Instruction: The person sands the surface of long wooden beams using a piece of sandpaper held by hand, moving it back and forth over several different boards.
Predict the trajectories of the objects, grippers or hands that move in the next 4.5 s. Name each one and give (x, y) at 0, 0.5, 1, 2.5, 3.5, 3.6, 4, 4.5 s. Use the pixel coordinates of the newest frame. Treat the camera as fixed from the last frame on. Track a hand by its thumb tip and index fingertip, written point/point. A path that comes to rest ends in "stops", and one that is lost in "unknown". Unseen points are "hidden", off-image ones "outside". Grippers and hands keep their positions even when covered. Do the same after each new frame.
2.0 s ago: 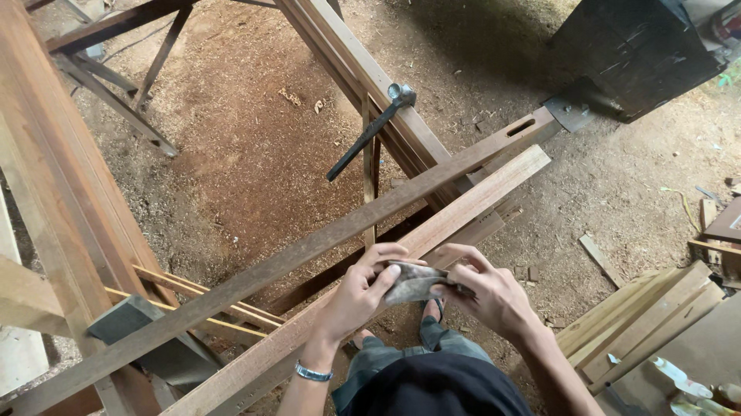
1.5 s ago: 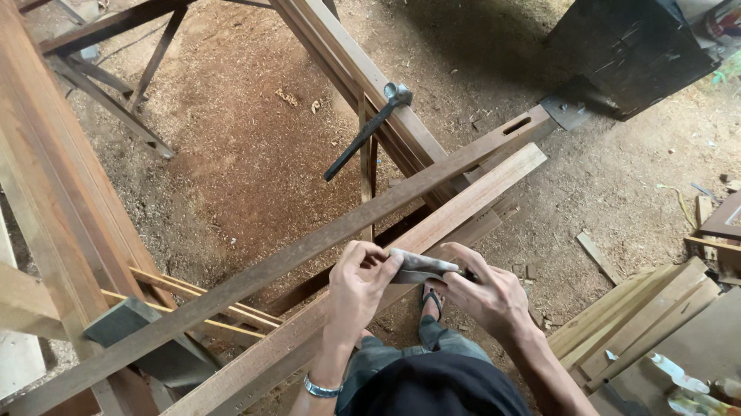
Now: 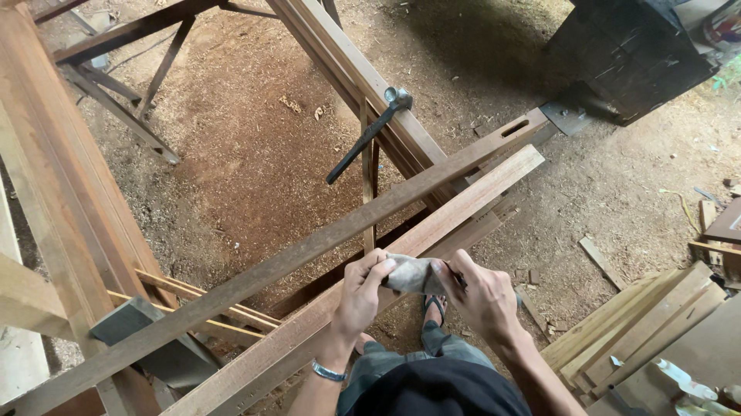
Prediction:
sandpaper-wrapped scraper with black handle: (419, 275) (417, 277) (422, 280) (445, 238) (415, 268) (418, 275) (405, 267) (411, 270)
left hand: (387, 257)/(396, 274) (415, 278)/(410, 276) (414, 264)/(409, 281) (394, 260)/(374, 228) (390, 286)/(408, 277) (404, 280)/(422, 285) (403, 261)/(428, 261) (402, 261)/(413, 269)
right hand: (438, 266)/(455, 275) (433, 268)/(452, 273) (433, 274)/(447, 252) (459, 242)/(454, 257) (432, 287)/(442, 314) (430, 291)/(436, 322) (438, 280)/(413, 307) (418, 293)/(417, 298)

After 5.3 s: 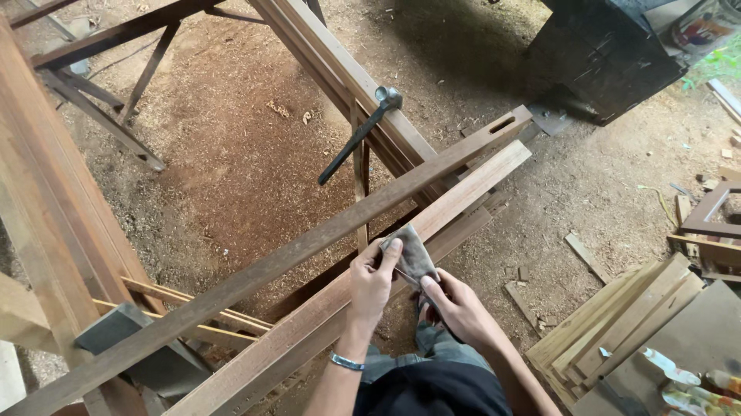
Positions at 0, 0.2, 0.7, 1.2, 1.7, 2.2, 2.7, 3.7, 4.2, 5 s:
sandpaper-wrapped scraper with black handle: (415, 259) (415, 250) (411, 233) (448, 194) (480, 169) (396, 268) (424, 230) (412, 226) (435, 219) (489, 159)
left hand: (398, 241)/(407, 246) (393, 242)/(389, 248) (372, 278)/(344, 265) (367, 279)/(341, 266) (364, 279)/(341, 265) (367, 285)/(342, 267) (362, 290)/(341, 276) (405, 259)/(415, 228) (363, 262)/(350, 235) (360, 282)/(337, 263)
right hand: (428, 277)/(421, 287) (420, 263)/(418, 281) (441, 226)/(444, 245) (457, 208)/(460, 227) (462, 199)/(461, 221) (427, 252)/(431, 265) (439, 254)/(441, 263) (427, 256)/(433, 227) (451, 239)/(440, 251) (507, 184)/(496, 158)

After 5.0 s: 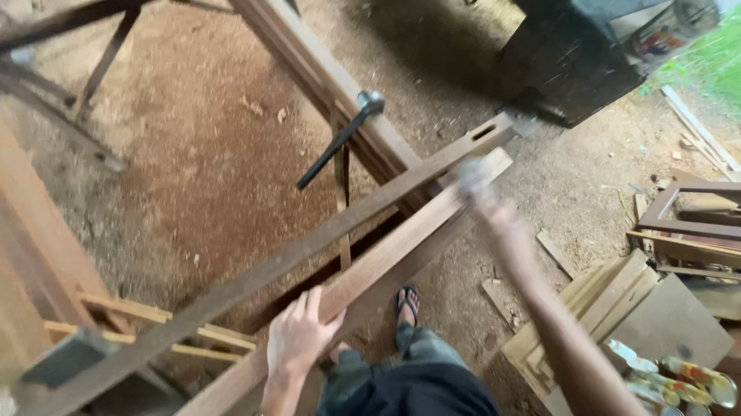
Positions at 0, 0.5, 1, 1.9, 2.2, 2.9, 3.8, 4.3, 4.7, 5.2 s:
sandpaper-wrapped scraper with black handle: (474, 184) (449, 225) (509, 171) (400, 257) (508, 184) (455, 211) (356, 291) (349, 299) (350, 298) (284, 347)
left hand: (342, 314)/(317, 293) (349, 317)/(325, 298) (355, 321)/(328, 299) (350, 324)/(328, 301) (352, 328)/(327, 307) (357, 337)/(329, 313) (388, 324)/(359, 302) (387, 329)/(358, 294) (369, 344)/(358, 307) (351, 362)/(320, 330)
right hand: (492, 209)/(481, 182) (490, 227)/(469, 204) (484, 232)/(464, 204) (443, 269)/(423, 247) (480, 234)/(481, 213) (472, 239)/(465, 223) (398, 306)/(379, 275) (409, 309)/(397, 304) (416, 237)/(408, 228) (398, 203)/(384, 192)

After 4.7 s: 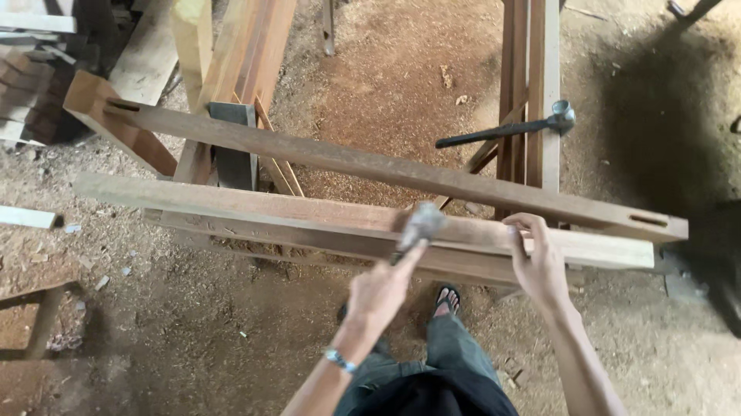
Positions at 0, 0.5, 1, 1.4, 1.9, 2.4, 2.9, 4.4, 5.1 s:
sandpaper-wrapped scraper with black handle: (419, 229) (350, 216) (370, 212) (375, 208) (490, 224) (432, 217) (335, 210) (445, 238) (324, 208)
left hand: (402, 272)/(419, 241) (380, 270)/(380, 229) (400, 265)/(392, 223) (404, 267)/(395, 224) (455, 254)/(453, 229) (409, 255)/(406, 228) (359, 264)/(362, 222) (413, 285)/(417, 243) (361, 272)/(366, 225)
right hand: (510, 233)/(509, 223) (520, 197)/(518, 179) (521, 195)/(516, 177) (521, 196)/(517, 175) (513, 196)/(510, 172) (502, 193)/(510, 164) (506, 196)/(509, 169) (513, 207)/(515, 181) (519, 205)/(523, 179)

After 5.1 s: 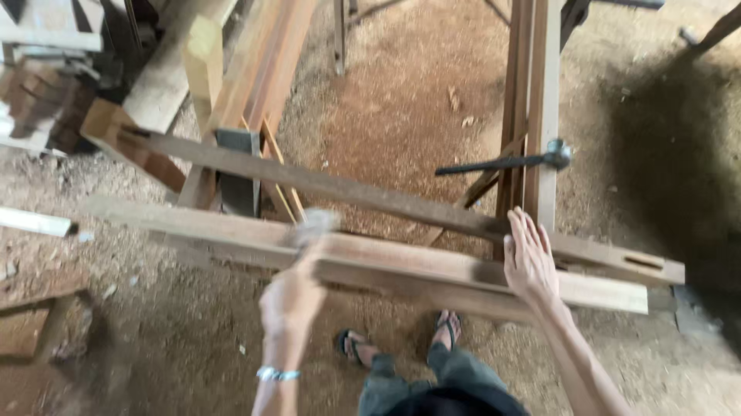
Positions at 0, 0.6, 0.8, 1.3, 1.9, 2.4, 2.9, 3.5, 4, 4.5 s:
sandpaper-wrapped scraper with black handle: (313, 233) (412, 256) (367, 242) (318, 236) (236, 241) (369, 257) (354, 237) (278, 204) (185, 205) (161, 190)
left hand: (344, 298)/(353, 252) (398, 317)/(404, 267) (376, 299)/(385, 258) (327, 298)/(326, 250) (249, 291)/(239, 247) (358, 297)/(364, 259) (330, 282)/(339, 263) (283, 246)/(294, 217) (202, 246)/(214, 240) (173, 240)/(170, 204)
right hand: (508, 239)/(513, 213) (513, 233)/(522, 207) (519, 230)/(529, 204) (491, 276)/(487, 263) (462, 303)/(478, 268) (478, 282)/(498, 256) (441, 235)/(441, 211) (419, 205)/(425, 177) (433, 210)/(448, 184) (459, 214)/(467, 193)

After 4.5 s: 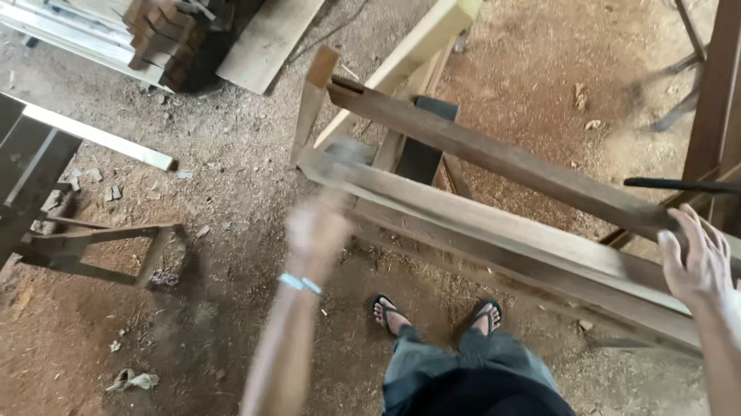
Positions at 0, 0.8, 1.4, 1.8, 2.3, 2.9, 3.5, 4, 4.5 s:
sandpaper-wrapped scraper with black handle: (344, 164) (411, 217) (501, 260) (466, 237) (493, 238) (459, 215) (343, 179) (330, 177) (317, 158)
left hand: (345, 220)/(353, 182) (401, 297)/(417, 267) (463, 306)/(469, 262) (442, 276)/(462, 242) (460, 264)/(466, 229) (445, 256)/(456, 229) (381, 225)/(376, 191) (368, 226)/(363, 181) (358, 201)/(355, 174)
right hand: (661, 240)/(671, 219) (608, 252)/(609, 222) (517, 243)/(486, 236) (611, 224)/(610, 212) (606, 227)/(613, 210) (608, 227)/(617, 206) (609, 228)/(619, 206) (614, 227)/(621, 207) (634, 234)/(641, 219)

